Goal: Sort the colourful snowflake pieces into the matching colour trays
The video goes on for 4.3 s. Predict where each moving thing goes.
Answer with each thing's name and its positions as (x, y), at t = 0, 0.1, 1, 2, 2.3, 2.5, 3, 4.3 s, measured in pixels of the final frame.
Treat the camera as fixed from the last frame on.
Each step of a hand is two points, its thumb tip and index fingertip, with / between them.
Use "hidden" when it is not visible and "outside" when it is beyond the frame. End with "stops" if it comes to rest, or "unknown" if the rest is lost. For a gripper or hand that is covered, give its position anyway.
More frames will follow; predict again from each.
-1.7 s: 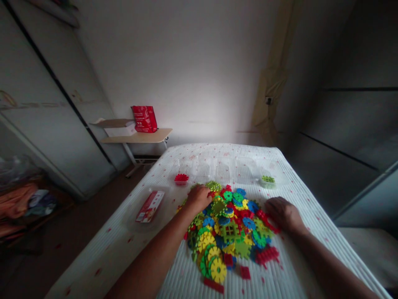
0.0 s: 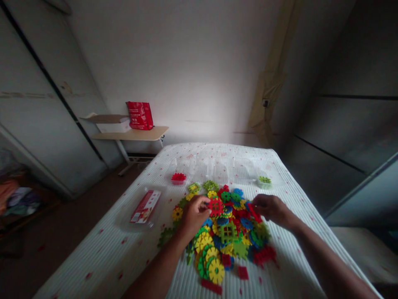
red square lattice piece: (216, 208) (216, 207) (210, 204) (177, 170) (179, 174) stops
red square lattice piece: (254, 213) (246, 212) (216, 211) (178, 172) (179, 176) hidden hidden hidden
left hand: (208, 211)/(210, 204) (209, 211)/(210, 202) (211, 209)/(210, 201) (174, 169)/(176, 163) (175, 172)/(177, 169) (174, 175)/(177, 173) (184, 186)/(186, 186) (214, 248)/(217, 218)
right hand: (253, 208)/(254, 211) (245, 205)/(247, 208) (220, 203)/(221, 205) (271, 207)/(271, 210) (269, 208)/(270, 214) (267, 208)/(269, 213) (269, 208)/(269, 213) (243, 239)/(233, 231)

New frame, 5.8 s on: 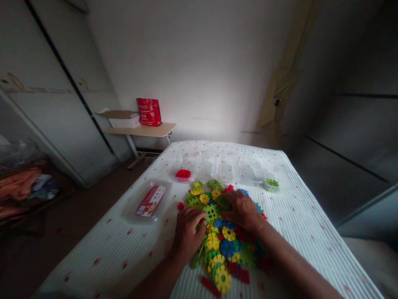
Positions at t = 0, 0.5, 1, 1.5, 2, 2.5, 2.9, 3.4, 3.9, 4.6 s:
green square lattice piece: (224, 202) (226, 201) (229, 204) (231, 200) (230, 202) (229, 202) (222, 208) (218, 212) (218, 211) (270, 168)
left hand: (202, 220)/(208, 215) (202, 221)/(208, 212) (203, 222)/(208, 212) (203, 221)/(208, 212) (203, 222)/(208, 210) (202, 223)/(205, 214) (199, 224)/(200, 224) (200, 227)/(202, 219) (200, 225)/(199, 217) (200, 222)/(200, 212)
right hand: (223, 211)/(223, 198) (230, 208)/(227, 198) (233, 212)/(226, 200) (234, 205)/(229, 191) (234, 211)/(224, 196) (233, 211)/(224, 194) (222, 220)/(213, 199) (217, 224)/(210, 202) (218, 222)/(211, 198) (267, 168)/(275, 167)

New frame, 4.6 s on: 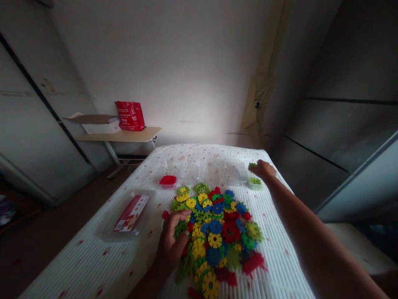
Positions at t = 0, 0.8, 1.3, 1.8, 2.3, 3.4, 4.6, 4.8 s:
green square lattice piece: (253, 168) (253, 177) stops
green toothed open-centre piece: (201, 189) (201, 189) (201, 189) (201, 189) (198, 190) (205, 188) (235, 217) (233, 216)
left hand: (186, 230)/(185, 219) (181, 227)/(183, 217) (176, 219)/(176, 208) (185, 219)/(182, 207) (185, 222)/(187, 215) (183, 220)/(186, 215) (186, 223)/(189, 223) (186, 223)/(189, 223)
right hand: (250, 168)/(257, 166) (254, 162)/(258, 163) (259, 210)/(256, 208) (253, 213)/(250, 211) (202, 193)/(199, 191) (209, 189)/(204, 179) (246, 208)/(241, 206) (237, 220)/(234, 220)

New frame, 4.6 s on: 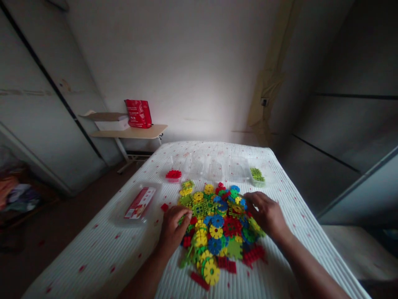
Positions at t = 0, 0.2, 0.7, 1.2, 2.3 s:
green toothed open-centre piece: (236, 210) (235, 209) (236, 207) (258, 198) (260, 226)
right hand: (247, 202)/(243, 200) (238, 214)/(235, 213) (238, 219)/(233, 201) (260, 209)/(255, 192) (266, 237)/(252, 214)

